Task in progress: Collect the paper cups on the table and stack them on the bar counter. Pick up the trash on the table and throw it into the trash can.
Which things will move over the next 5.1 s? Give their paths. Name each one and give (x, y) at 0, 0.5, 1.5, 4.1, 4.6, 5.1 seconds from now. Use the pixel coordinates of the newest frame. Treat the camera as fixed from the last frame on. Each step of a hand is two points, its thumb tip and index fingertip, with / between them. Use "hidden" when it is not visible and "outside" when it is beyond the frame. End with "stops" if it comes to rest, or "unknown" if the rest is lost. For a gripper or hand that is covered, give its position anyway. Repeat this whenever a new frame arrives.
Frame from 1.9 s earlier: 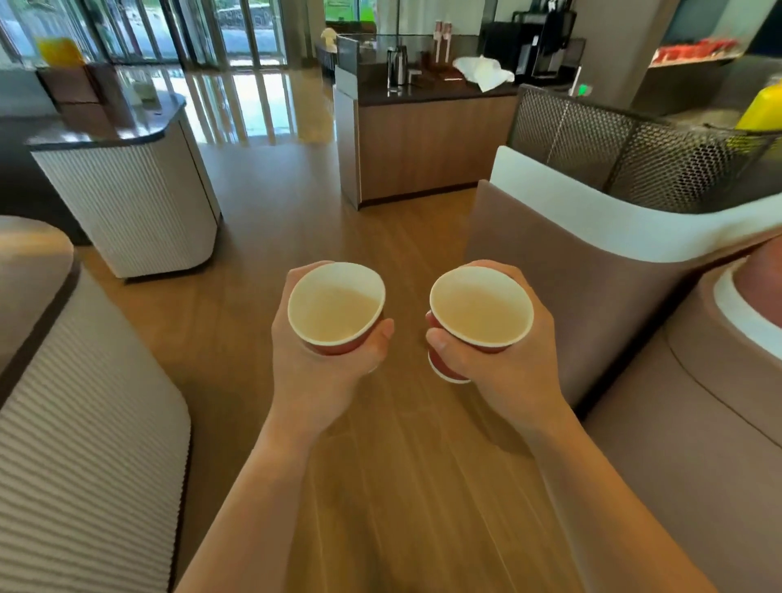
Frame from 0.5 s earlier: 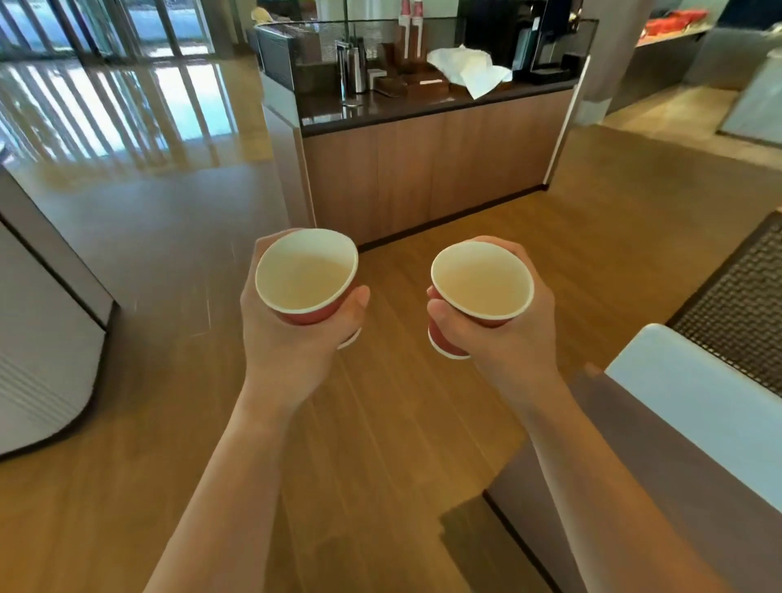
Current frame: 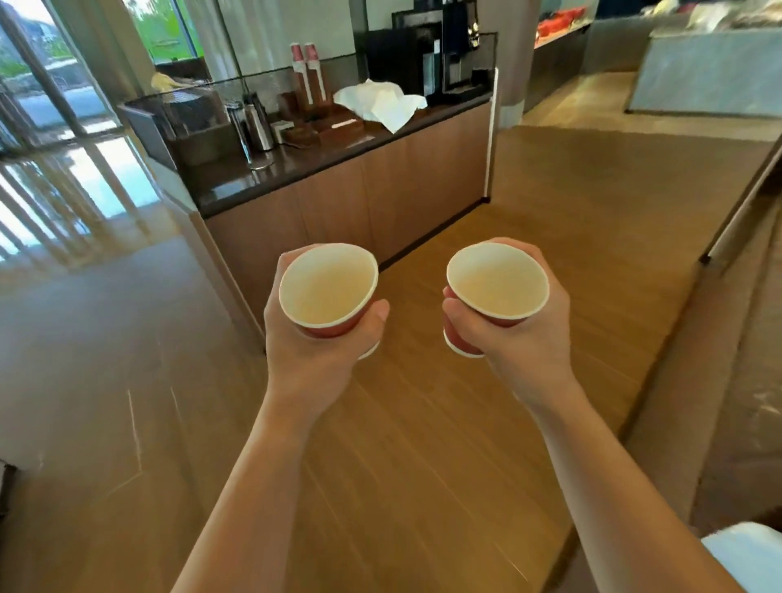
red paper cup: (330, 297) (512, 215) outside hidden outside outside
red paper cup: (492, 295) (638, 235) outside outside outside outside
left hand: (384, 308)/(328, 250) (548, 194)/(532, 154) outside unknown
right hand: (446, 302)/(493, 238) (582, 180)/(620, 161) outside unknown

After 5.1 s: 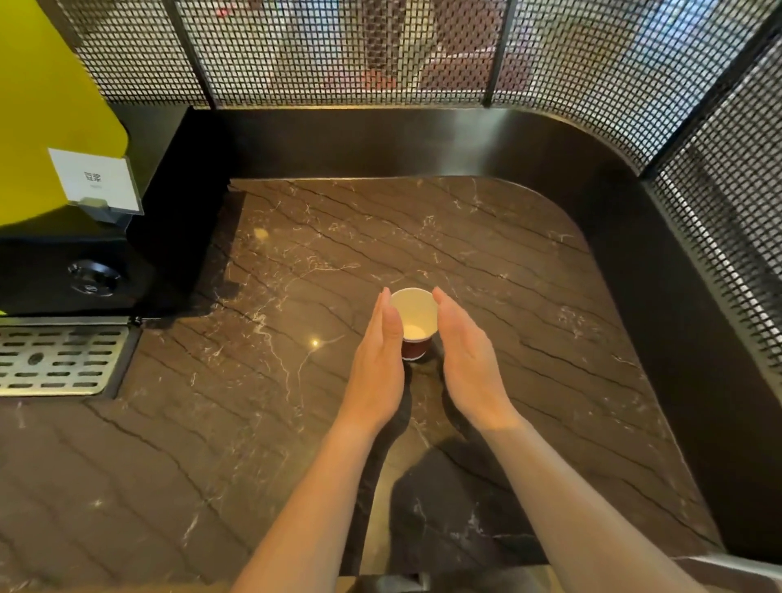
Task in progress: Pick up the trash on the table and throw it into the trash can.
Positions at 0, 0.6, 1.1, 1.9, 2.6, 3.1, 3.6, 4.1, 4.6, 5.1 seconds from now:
red paper cup: (414, 319) (375, 305) (375, 305) hidden hidden hidden hidden hidden hidden hidden
red paper cup: (414, 347) outside hidden hidden hidden hidden hidden hidden hidden hidden
left hand: (393, 307)/(385, 282) outside/(752, 243) unknown
right hand: (438, 306)/(432, 282) outside unknown

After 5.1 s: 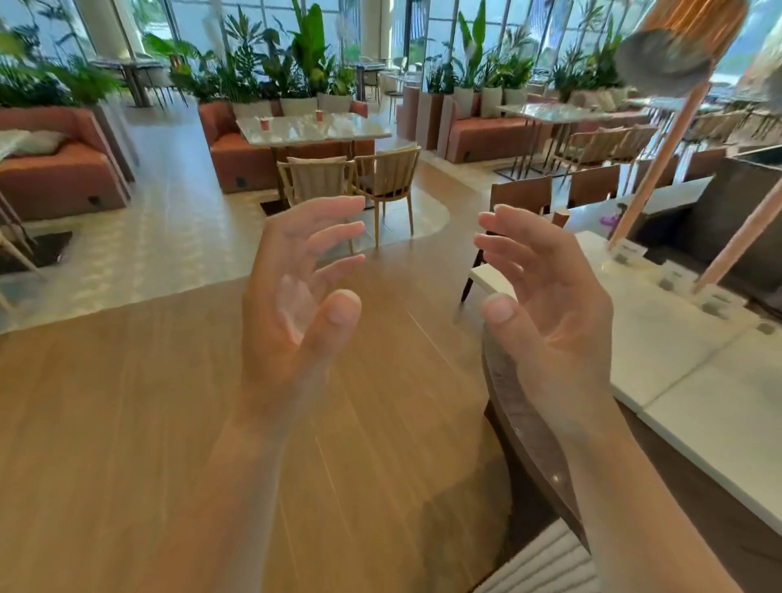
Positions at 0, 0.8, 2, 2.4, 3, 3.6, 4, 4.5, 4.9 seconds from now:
left hand: (349, 269)/(344, 203) (389, 91)/(386, 88) (412, 50)/(414, 49) (431, 62)/(433, 62) (461, 55)/(464, 55) (497, 51)/(498, 51) (498, 57)/(499, 57) (509, 55)/(511, 56) (526, 51)/(527, 51)
right hand: (496, 275)/(494, 211) (429, 98)/(438, 92) (433, 53)/(442, 50) (448, 64)/(455, 63) (472, 58)/(480, 57) (506, 53)/(511, 51) (505, 58)/(509, 57) (516, 56)/(521, 56) (532, 53)/(536, 52)

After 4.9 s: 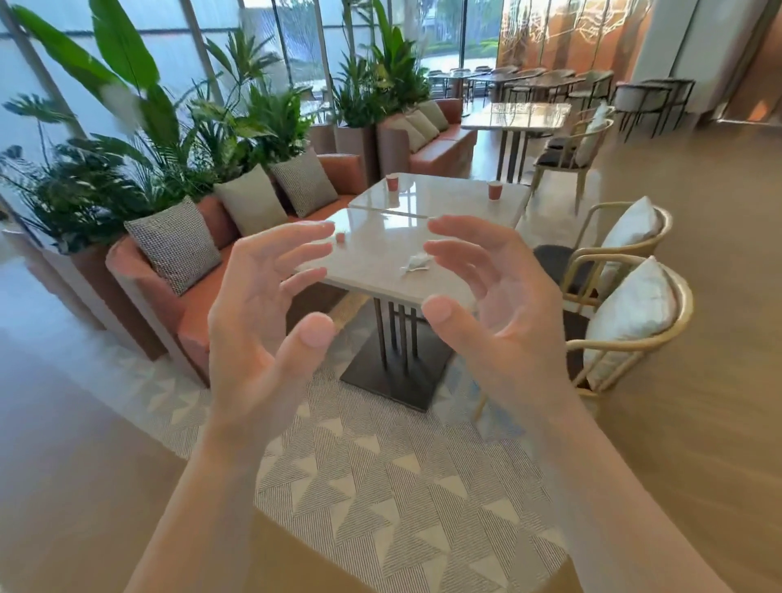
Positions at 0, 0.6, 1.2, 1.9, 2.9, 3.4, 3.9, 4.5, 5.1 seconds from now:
crumpled white tissue: (417, 262) (417, 262) (417, 262) (417, 262) (409, 229) (385, 218) (366, 231) (398, 195) (520, 215)
crumpled gold and red wrapper: (341, 237) (341, 237) (341, 237) (341, 237) (341, 237) (341, 237) (343, 236) (379, 188) (481, 186)
left hand: (326, 294)/(319, 233) (297, 158)/(298, 157) (353, 174)/(358, 177) (402, 237)/(409, 250) (382, 205)/(392, 211) (359, 200)/(369, 206) (345, 240)/(350, 235) (392, 193)/(386, 193) (499, 186)/(503, 193)
right hand: (430, 278)/(445, 216) (345, 156)/(358, 146) (393, 157)/(395, 159) (423, 235)/(418, 241) (405, 219)/(399, 221) (382, 209)/(373, 214) (371, 217)/(364, 216) (405, 176)/(402, 174) (559, 184)/(530, 190)

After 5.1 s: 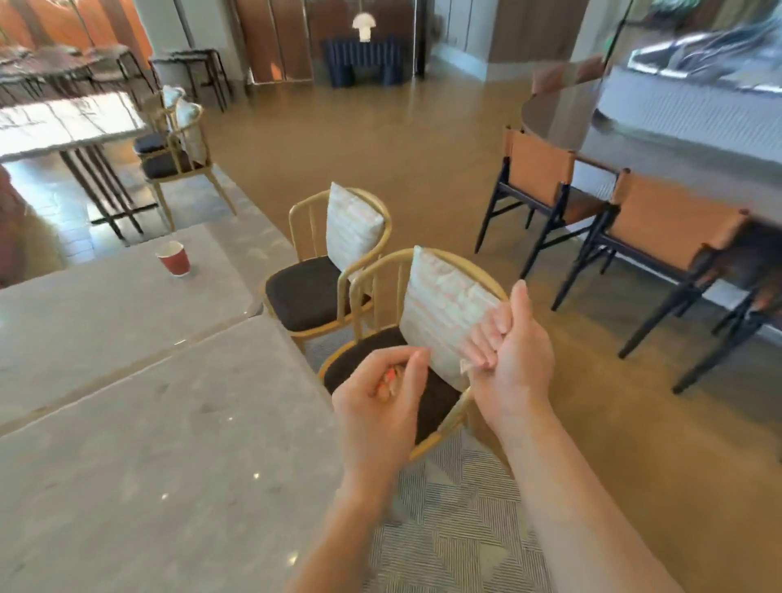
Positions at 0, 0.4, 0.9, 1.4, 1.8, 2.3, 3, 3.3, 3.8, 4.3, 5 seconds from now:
crumpled white tissue: (469, 364) (606, 251) (631, 152) (604, 101) (545, 71) hidden hidden hidden hidden hidden hidden
crumpled gold and red wrapper: (390, 383) (529, 247) (563, 148) (581, 97) (535, 92) (450, 64) hidden hidden hidden hidden hidden
left hand: (416, 349)/(425, 353) (537, 227)/(534, 268) (570, 120)/(578, 155) (580, 88)/(572, 116) (533, 93)/(536, 102) (453, 65)/(456, 72) (345, 21)/(353, 28) (313, 20)/(320, 36) (258, 13)/(267, 26) (249, 4)/(254, 18) (199, 8)/(208, 13)
right hand: (512, 283)/(500, 329) (597, 215)/(583, 245) (646, 113)/(624, 146) (614, 62)/(610, 89) (541, 52)/(546, 72) (451, 35)/(462, 51) (366, 12)/(372, 27) (324, 22)/(335, 31) (276, 8)/(278, 19) (262, 1)/(268, 14) (210, 5)/(218, 9)

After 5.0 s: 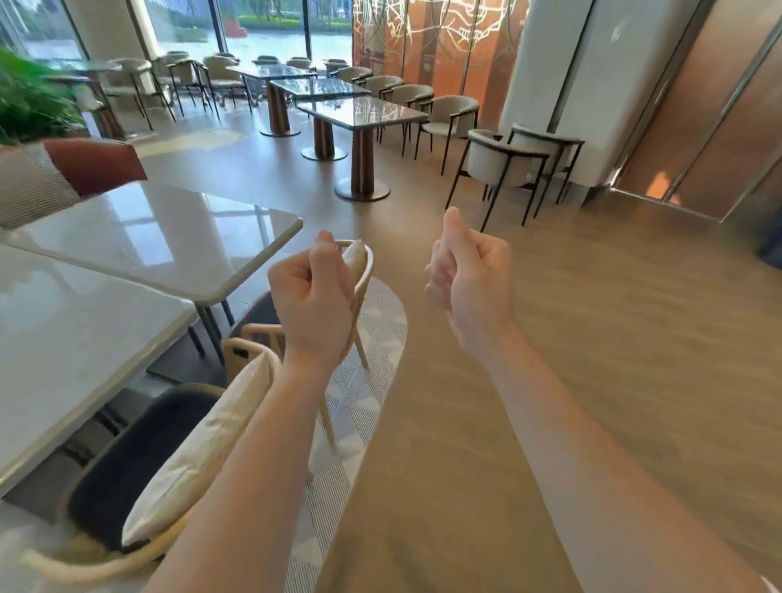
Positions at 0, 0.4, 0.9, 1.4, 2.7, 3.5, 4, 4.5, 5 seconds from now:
crumpled gold and red wrapper: hidden hidden hidden hidden hidden (206, 51) (163, 60) (143, 118) (168, 184)
left hand: (328, 234)/(345, 299) (379, 161)/(384, 190) (403, 101)/(408, 117) (371, 74)/(373, 85) (257, 54)/(267, 63) (194, 46)/(203, 53) (152, 56)/(161, 64) (133, 115)/(143, 119) (148, 182)/(156, 184)
right hand: (447, 219)/(461, 280) (446, 150)/(452, 180) (443, 91)/(452, 108) (402, 64)/(403, 80) (276, 49)/(286, 53) (203, 43)/(211, 52) (156, 56)/(168, 67) (137, 113)/(148, 116) (152, 178)/(159, 181)

